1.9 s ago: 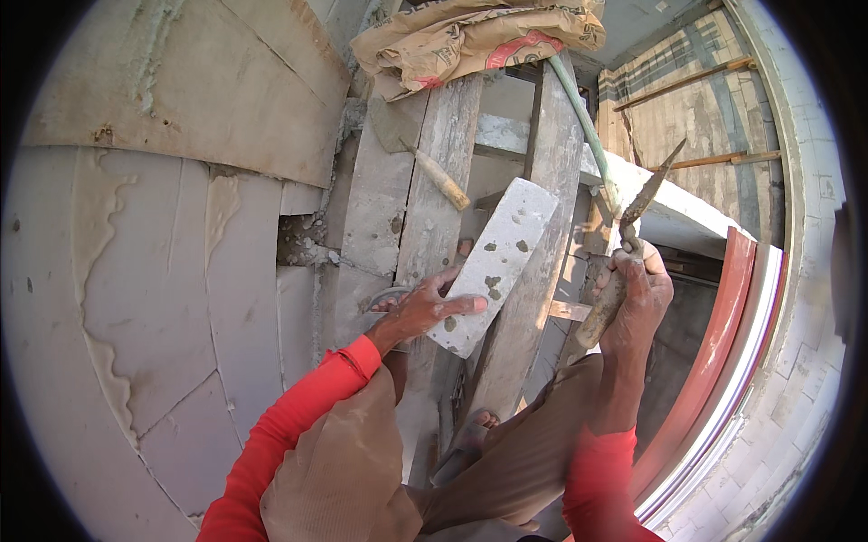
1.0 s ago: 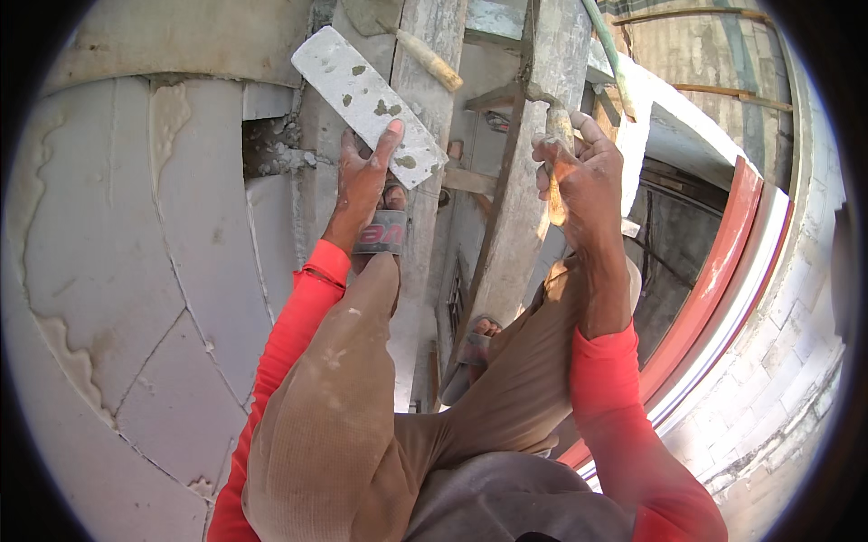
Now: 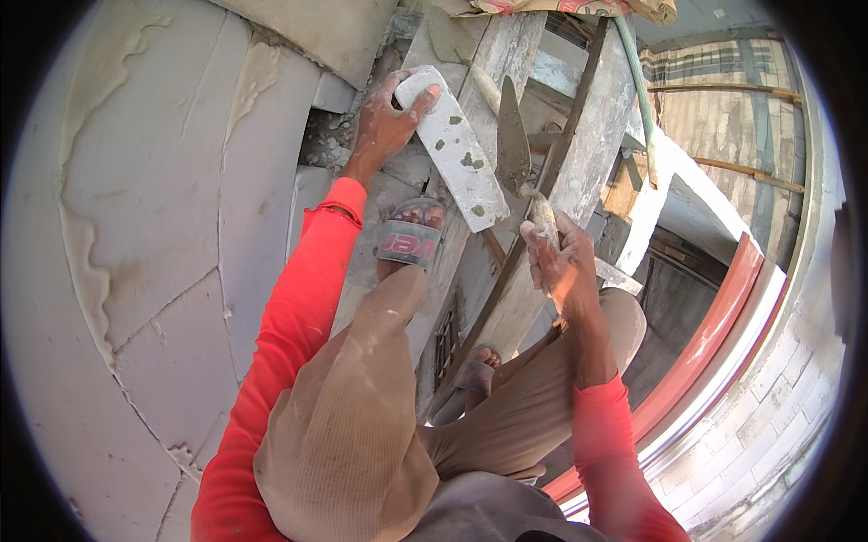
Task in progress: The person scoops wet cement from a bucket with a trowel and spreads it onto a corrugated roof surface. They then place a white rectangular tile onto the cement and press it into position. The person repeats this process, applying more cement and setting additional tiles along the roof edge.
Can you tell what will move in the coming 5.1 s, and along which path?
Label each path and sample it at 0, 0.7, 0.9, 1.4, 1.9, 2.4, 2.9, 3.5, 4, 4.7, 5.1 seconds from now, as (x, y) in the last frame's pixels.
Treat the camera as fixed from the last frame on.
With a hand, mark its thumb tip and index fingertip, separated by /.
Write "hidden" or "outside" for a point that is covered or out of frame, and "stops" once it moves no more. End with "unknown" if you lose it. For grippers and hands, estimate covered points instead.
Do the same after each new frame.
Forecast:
white rectangular block: (454, 146) (459, 152) (457, 152) (454, 151) (463, 153) (467, 153) (459, 153) (463, 152) (463, 160) (452, 178) (458, 176)
large cement-coated trowel: (523, 186) (471, 88) (490, 15) (456, 46) outside (471, 101) (440, 74) (528, 10) (532, 115) (631, 37) (637, 49)
left hand: (438, 91)/(413, 73) (431, 107)/(402, 97) (426, 104)/(402, 95) (423, 107)/(396, 98) (436, 104)/(404, 97) (434, 105)/(402, 97) (436, 114)/(403, 103) (430, 101)/(402, 93) (469, 113)/(397, 102) (441, 135)/(404, 121) (436, 134)/(405, 113)
right hand: (526, 223)/(525, 224) (494, 120)/(511, 142) (501, 84)/(521, 105) (490, 94)/(511, 100) (507, 84)/(529, 91) (493, 129)/(514, 126) (483, 115)/(506, 113) (511, 73)/(509, 80) (532, 154)/(534, 168) (559, 114)/(564, 122) (546, 94)/(553, 107)

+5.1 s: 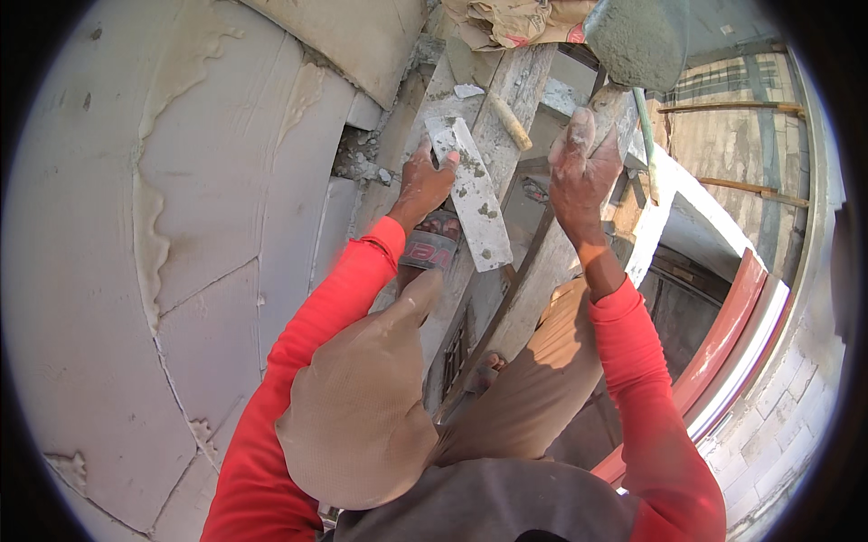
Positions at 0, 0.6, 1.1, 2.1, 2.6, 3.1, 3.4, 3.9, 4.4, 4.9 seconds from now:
large cement-coated trowel: (624, 79) (539, 43) (532, 92) (624, 33) (478, 139) (500, 60) (475, 115) (515, 74) (476, 137) (478, 139)
right hand: (547, 121)/(554, 132) (547, 100)/(560, 101) (514, 155)/(537, 147) (520, 116)/(544, 107) (516, 167)/(528, 159) (517, 130)/(535, 120) (507, 175)/(528, 163) (516, 148)/(540, 146) (505, 169)/(525, 160) (511, 178)/(515, 162)

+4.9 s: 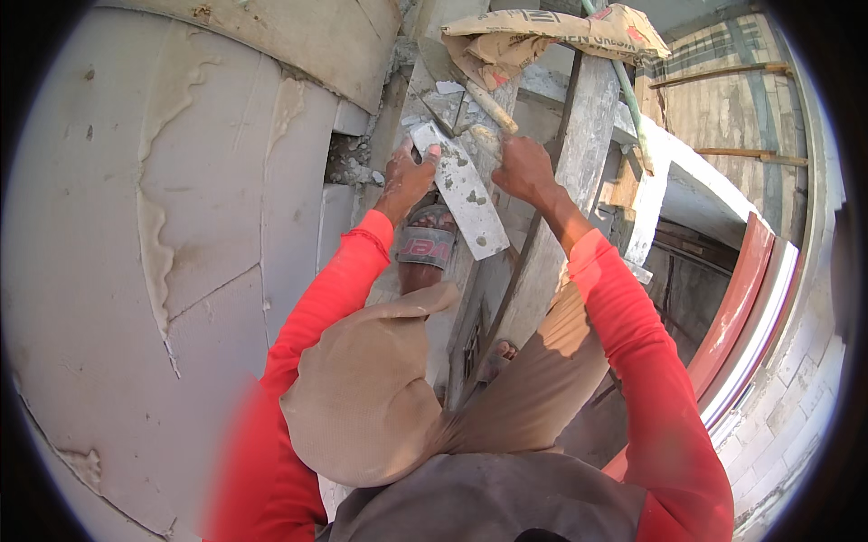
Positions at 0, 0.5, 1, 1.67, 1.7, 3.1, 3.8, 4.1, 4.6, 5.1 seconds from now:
large cement-coated trowel: (462, 130) (469, 136) (477, 65) (461, 134) (461, 132) (537, 136) (473, 158) (554, 104) (477, 112) (484, 133)
right hand: (499, 165)/(502, 149) (486, 142)/(494, 133) (488, 116)/(495, 111) (490, 144)/(500, 138) (489, 150)/(500, 145) (517, 178)/(528, 168) (514, 181)/(527, 175) (509, 166)/(521, 158) (506, 150)/(520, 150) (519, 165)/(529, 164)

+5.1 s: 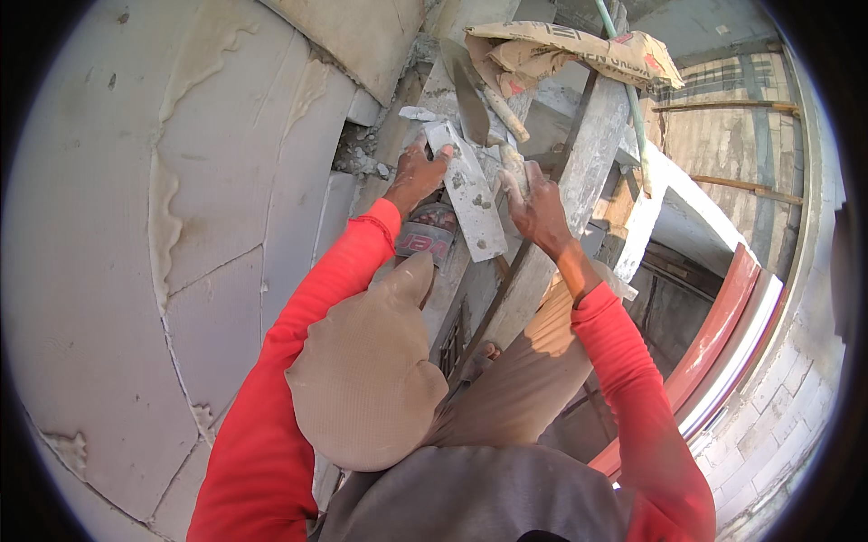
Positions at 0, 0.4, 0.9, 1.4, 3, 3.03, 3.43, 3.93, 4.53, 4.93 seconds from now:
large cement-coated trowel: (488, 138) (473, 157) (557, 82) (464, 142) (586, 174) (557, 191) (490, 196) (547, 116) (499, 125) (574, 97)
left hand: (448, 154)/(421, 137) (434, 142)/(418, 131) (445, 155)/(428, 140) (441, 148)/(420, 133) (451, 168)/(438, 156) stops
right hand: (519, 172)/(529, 171) (501, 176)/(513, 170) (513, 150)/(533, 147) (498, 168)/(516, 163) (531, 220)/(539, 225) (537, 224)/(542, 226) (519, 229)/(531, 228) (547, 178)/(553, 184) (520, 178)/(535, 178) (556, 161)/(560, 173)

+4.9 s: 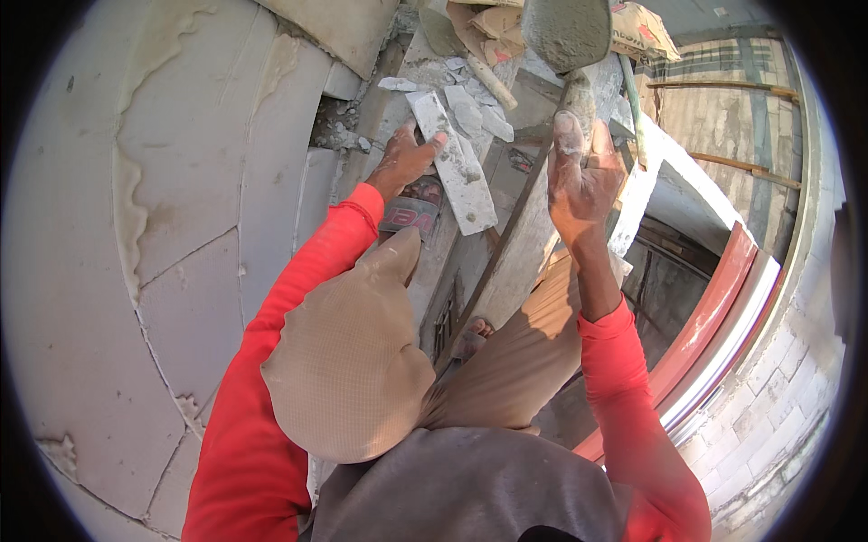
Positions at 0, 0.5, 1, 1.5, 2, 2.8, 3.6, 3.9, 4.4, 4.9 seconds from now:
white rectangular block: (454, 163) (450, 167) (455, 165) (452, 165) (439, 146) (438, 144) (440, 145) (440, 145) (441, 141) (455, 141)
large cement-coated trowel: (572, 65) (470, 145) (598, 86) (483, 161) (473, 143) (482, 80) (466, 128) (470, 136) (538, 113) (493, 173)
left hand: (443, 137)/(431, 124) (438, 135)/(427, 120) (440, 139)/(425, 125) (445, 133)/(428, 124) (429, 94)/(403, 99) (431, 96)/(411, 108) (436, 92)/(417, 103) (432, 98)/(403, 105) (436, 146)/(431, 147) (453, 144)/(437, 144)
right hand: (552, 130)/(556, 144) (495, 168)/(512, 166) (549, 131)/(555, 148) (499, 189)/(517, 195) (496, 168)/(510, 171) (498, 121)/(511, 126) (489, 153)/(504, 148) (491, 157)/(510, 152) (534, 187)/(542, 180) (516, 214)/(534, 208)

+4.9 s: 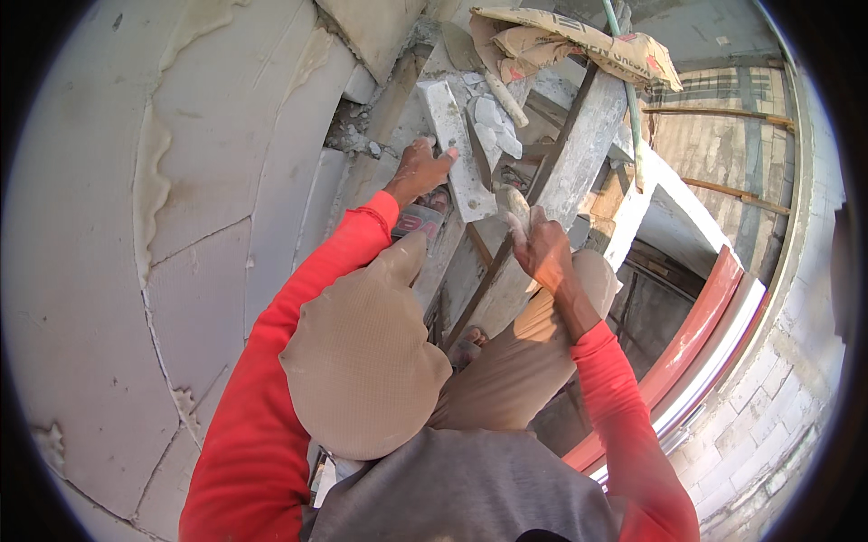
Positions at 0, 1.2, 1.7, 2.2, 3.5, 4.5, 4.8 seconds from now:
white rectangular block: (457, 152) (461, 150) (414, 112) (396, 95) stops
large cement-coated trowel: (495, 184) (498, 179) (474, 181) (451, 167) (497, 75) (488, 60) (450, 102)
left hand: (456, 154)/(439, 154) (464, 116)/(440, 118) (425, 94)/(413, 79) (378, 63)/(382, 57) (373, 63)/(370, 68) (382, 69)/(372, 72) (370, 64)/(369, 68)
right hand: (516, 224)/(533, 219) (509, 216)/(524, 226) (486, 213)/(497, 216) (472, 201)/(490, 199) (495, 137)/(495, 155) (506, 131)/(515, 144) (463, 148)/(480, 152)

